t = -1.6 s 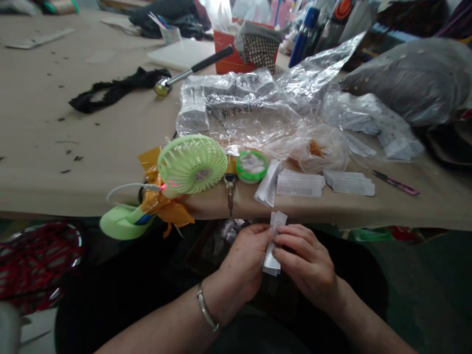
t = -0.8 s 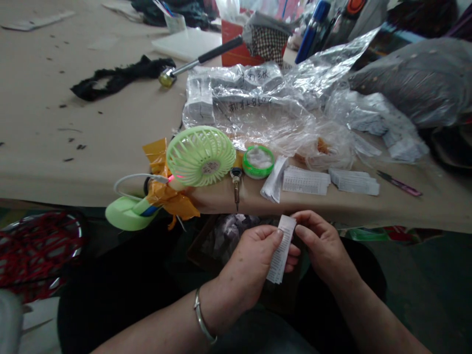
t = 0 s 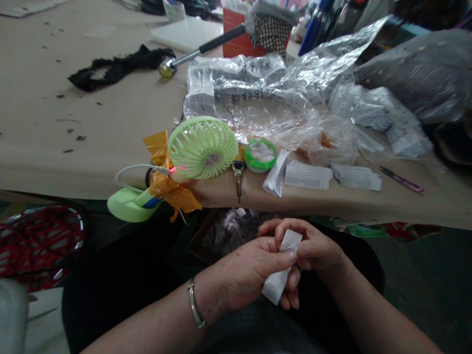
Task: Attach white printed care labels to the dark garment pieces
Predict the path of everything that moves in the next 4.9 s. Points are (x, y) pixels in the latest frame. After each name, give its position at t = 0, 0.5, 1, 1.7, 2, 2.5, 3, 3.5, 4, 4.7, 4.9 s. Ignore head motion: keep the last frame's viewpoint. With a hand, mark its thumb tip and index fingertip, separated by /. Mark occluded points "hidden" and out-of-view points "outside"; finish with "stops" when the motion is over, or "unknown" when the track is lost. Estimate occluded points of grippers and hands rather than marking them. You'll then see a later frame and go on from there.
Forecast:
white printed care labels: (282, 266) (272, 253) (267, 254) (259, 254) (257, 252) (253, 256) (254, 261) (250, 259) (245, 258) (247, 261) (252, 269)
left hand: (303, 254)/(306, 269) (292, 239)/(291, 255) (285, 238)/(284, 254) (278, 237)/(277, 252) (275, 236)/(274, 254) (271, 238)/(273, 256) (273, 245)/(274, 253) (268, 241)/(268, 255) (262, 238)/(262, 252) (257, 241)/(262, 249) (262, 245)/(265, 262)
right hand: (295, 257)/(281, 243) (287, 236)/(279, 217) (281, 235)/(271, 222) (274, 234)/(267, 216) (271, 231)/(268, 219) (264, 229)/(262, 232) (267, 239)/(259, 223) (264, 236)/(257, 219) (257, 233)/(250, 218) (247, 293)/(262, 243) (253, 301)/(266, 248)

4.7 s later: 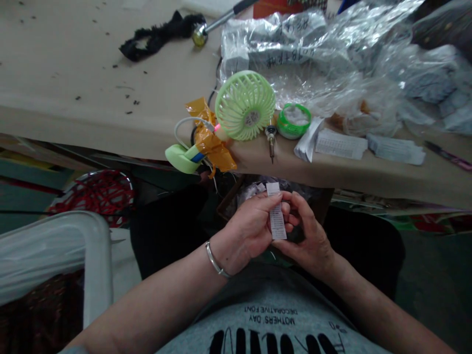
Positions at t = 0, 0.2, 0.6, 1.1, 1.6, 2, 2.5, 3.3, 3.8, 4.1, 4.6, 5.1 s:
white printed care labels: (276, 211) (280, 218) (285, 213) (270, 186) (270, 179) (270, 177) (270, 174) hidden hidden hidden hidden hidden
white printed care labels: hidden hidden hidden hidden hidden hidden hidden hidden (310, 142) (312, 158) (301, 192) (307, 192)
left hand: (286, 196)/(291, 201) (291, 198)/(294, 211) (301, 202)/(303, 217) (277, 188)/(282, 193) (267, 171)/(272, 179) (267, 168)/(271, 177) (266, 165)/(271, 174) (262, 191)/(268, 190) (279, 192)/(286, 195) (306, 174)/(312, 184) (310, 180)/(312, 184) (319, 179)/(327, 182)
right hand: (274, 239)/(293, 196) (278, 247)/(294, 202) (295, 194)/(289, 194) (276, 180)/(278, 187) (274, 170)/(273, 176) (275, 168)/(274, 173) (275, 164)/(273, 169) (304, 127)/(301, 119) (310, 167)/(305, 157) (321, 178)/(315, 175) (325, 167)/(328, 148) (332, 184)/(325, 184)

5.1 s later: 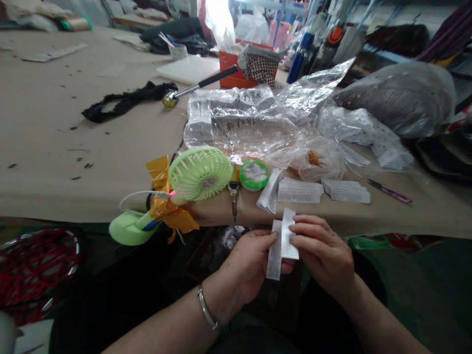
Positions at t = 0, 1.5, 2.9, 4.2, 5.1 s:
white printed care labels: (274, 251) (275, 255) (270, 279) (246, 252) (235, 236)
left hand: (284, 234)/(292, 236) (285, 240)/(288, 243) (282, 259)/(286, 279) (252, 250)/(260, 263) (232, 231)/(239, 237)
right hand: (296, 241)/(289, 242) (282, 270)/(273, 272) (278, 269)/(264, 252) (255, 240)/(254, 247) (241, 227)/(238, 232)

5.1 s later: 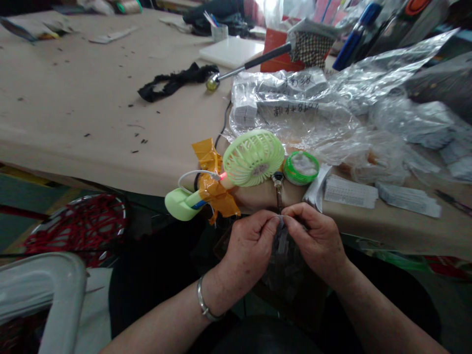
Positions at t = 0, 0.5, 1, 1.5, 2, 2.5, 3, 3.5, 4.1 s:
white printed care labels: hidden hidden (321, 190) (322, 230) (314, 243) (327, 242) (323, 248) (320, 250) (313, 250)
left hand: (278, 221)/(284, 229) (276, 218)/(283, 226) (277, 233)/(282, 225) (324, 219)/(333, 230) (322, 228)/(326, 231) (345, 228)/(346, 232) (334, 233)/(338, 237) (329, 236)/(332, 240) (332, 236)/(330, 240)
right hand: (287, 218)/(283, 223) (286, 215)/(283, 220) (320, 216)/(320, 201) (335, 256)/(326, 251) (338, 215)/(335, 200) (337, 256)/(326, 257) (380, 233)/(384, 211) (408, 232)/(402, 225) (321, 267)/(311, 265)

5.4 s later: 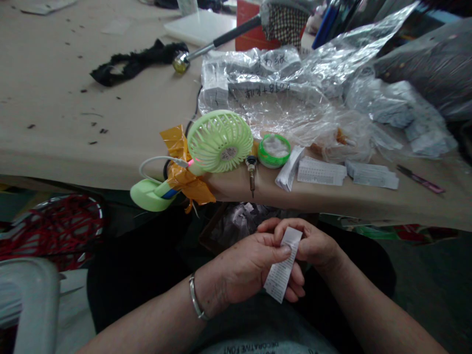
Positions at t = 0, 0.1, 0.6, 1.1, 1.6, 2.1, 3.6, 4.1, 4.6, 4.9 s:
white printed care labels: (282, 265) (280, 262) (270, 248) (262, 245) (253, 214) (254, 209) hidden hidden hidden hidden
white printed care labels: hidden hidden hidden hidden hidden hidden (293, 191) (289, 220) (293, 224) (295, 223)
left hand: (296, 249)/(302, 260) (296, 248)/(300, 259) (284, 235)/(290, 247) (276, 229)/(281, 238) (255, 217)/(262, 222) (248, 204)/(255, 212) (286, 206)/(295, 214) (297, 206)/(302, 209) (307, 209)/(313, 211) (313, 208)/(315, 213)
right hand: (297, 258)/(279, 242) (294, 254)/(279, 243) (283, 234)/(276, 216) (274, 221)/(273, 221) (259, 211)/(259, 215) (257, 202)/(256, 207) (303, 210)/(297, 207) (310, 195)/(311, 178) (313, 218)/(306, 218) (301, 232)/(292, 235)

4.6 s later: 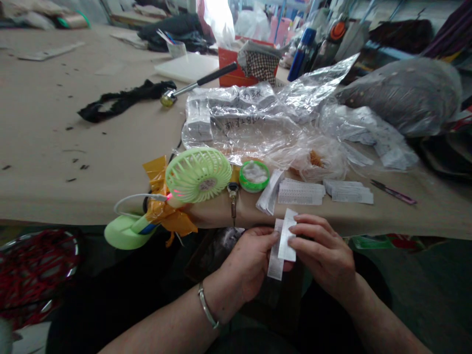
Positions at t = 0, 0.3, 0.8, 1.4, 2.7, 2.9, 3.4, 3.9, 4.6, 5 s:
white printed care labels: (277, 251) (278, 250) (280, 253) (274, 254) (260, 280) (256, 282) (253, 281) (245, 276) (235, 244) (235, 240)
left hand: (288, 234)/(295, 235) (292, 234)/(296, 239) (287, 238)/(289, 242) (288, 241)/(292, 242) (277, 259)/(283, 272) (273, 260)/(276, 272) (271, 262)/(274, 272) (260, 257)/(262, 268) (231, 237)/(239, 239) (230, 233)/(238, 237)
right hand: (295, 243)/(287, 244) (284, 259)/(276, 264) (328, 217)/(342, 197) (286, 265)/(275, 264) (270, 249)/(274, 255) (267, 253)/(269, 256) (266, 259)/(257, 244) (257, 246)/(258, 250) (240, 233)/(238, 237) (241, 228)/(238, 234)

